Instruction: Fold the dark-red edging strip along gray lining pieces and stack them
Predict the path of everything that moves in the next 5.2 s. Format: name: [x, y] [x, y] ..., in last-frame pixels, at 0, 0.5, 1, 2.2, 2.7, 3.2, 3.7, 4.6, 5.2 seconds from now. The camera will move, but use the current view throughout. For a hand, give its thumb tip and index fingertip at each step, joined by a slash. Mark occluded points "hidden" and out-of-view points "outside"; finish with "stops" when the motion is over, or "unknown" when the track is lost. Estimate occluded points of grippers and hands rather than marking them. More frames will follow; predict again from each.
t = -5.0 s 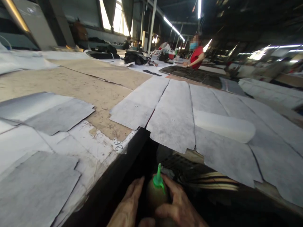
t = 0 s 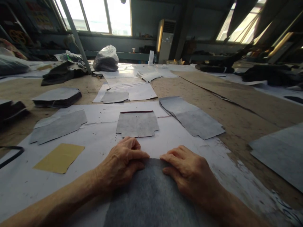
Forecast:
gray lining piece with dark-red edge: [149, 194] [148, 195] [146, 191] [170, 197] [172, 195] [170, 194] [169, 196] [160, 194] [140, 190]
left hand: [142, 161]/[149, 163] [136, 165]/[152, 163] [137, 164]/[152, 163] [153, 168]/[172, 162] [166, 176]/[186, 176] [168, 182]/[186, 173] [170, 187]/[182, 176] [146, 170]/[163, 166] [127, 158]/[141, 159]
right hand: [168, 165]/[160, 161] [171, 172]/[161, 165] [170, 170]/[156, 163] [210, 190]/[191, 178] [203, 190]/[186, 175] [204, 189]/[185, 175] [207, 193]/[186, 172] [195, 187]/[175, 182] [169, 173]/[153, 164]

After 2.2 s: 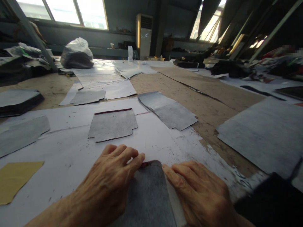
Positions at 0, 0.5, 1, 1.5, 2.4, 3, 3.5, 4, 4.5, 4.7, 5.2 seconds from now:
gray lining piece with dark-red edge: [144, 197] [147, 194] [145, 194] [144, 197] [135, 197] [111, 198] [106, 199] [99, 199] [99, 196] [98, 192] [92, 196]
left hand: [128, 169]/[147, 159] [141, 175]/[161, 171] [143, 181]/[162, 167] [146, 186]/[158, 171] [120, 173]/[139, 165] [97, 165]/[114, 163] [97, 172]/[108, 172] [84, 172]/[103, 167] [87, 173]/[99, 177] [78, 170]/[97, 168] [75, 191]/[95, 181]
right hand: [182, 180]/[165, 171] [177, 181]/[162, 169] [177, 180]/[161, 169] [179, 183]/[160, 167] [168, 181]/[151, 179] [142, 172]/[128, 166] [130, 169]/[120, 164] [120, 178]/[111, 173] [112, 174]/[104, 172] [110, 173]/[102, 172] [108, 174]/[92, 166]

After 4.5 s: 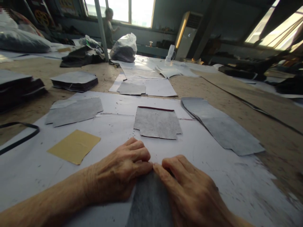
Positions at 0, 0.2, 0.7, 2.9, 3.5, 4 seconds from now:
gray lining piece with dark-red edge: [154, 201] [154, 195] [147, 196] [182, 163] [160, 122] [159, 126]
left hand: [140, 169]/[150, 177] [135, 163]/[153, 169] [133, 184]/[148, 180] unknown
right hand: [169, 183]/[155, 173] [165, 180]/[151, 172] [160, 179]/[144, 163] [201, 146]/[201, 155] [172, 106]/[173, 109] [171, 110]/[173, 111]

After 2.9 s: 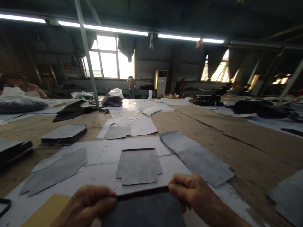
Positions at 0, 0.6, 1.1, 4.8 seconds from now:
gray lining piece with dark-red edge: [143, 210] [139, 165] [137, 170] [139, 166]
right hand: [168, 185]/[171, 195] [150, 144]/[153, 146] [151, 148]/[154, 148] unknown

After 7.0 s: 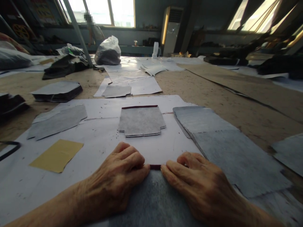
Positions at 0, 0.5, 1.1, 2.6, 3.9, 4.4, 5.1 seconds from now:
gray lining piece with dark-red edge: [152, 199] [157, 202] [170, 201] [178, 193] [167, 198] [149, 199] [137, 196]
left hand: [136, 173]/[153, 173] [134, 172]/[154, 172] [149, 165]/[159, 155] [184, 182]/[190, 169] [131, 167]/[149, 164] [126, 166]/[144, 166] [119, 170]/[134, 170]
right hand: [178, 177]/[163, 171] [188, 184]/[170, 171] [213, 198]/[189, 185] [219, 192]/[194, 171] [214, 180]/[194, 170] [193, 188]/[171, 175] [151, 181]/[139, 175]

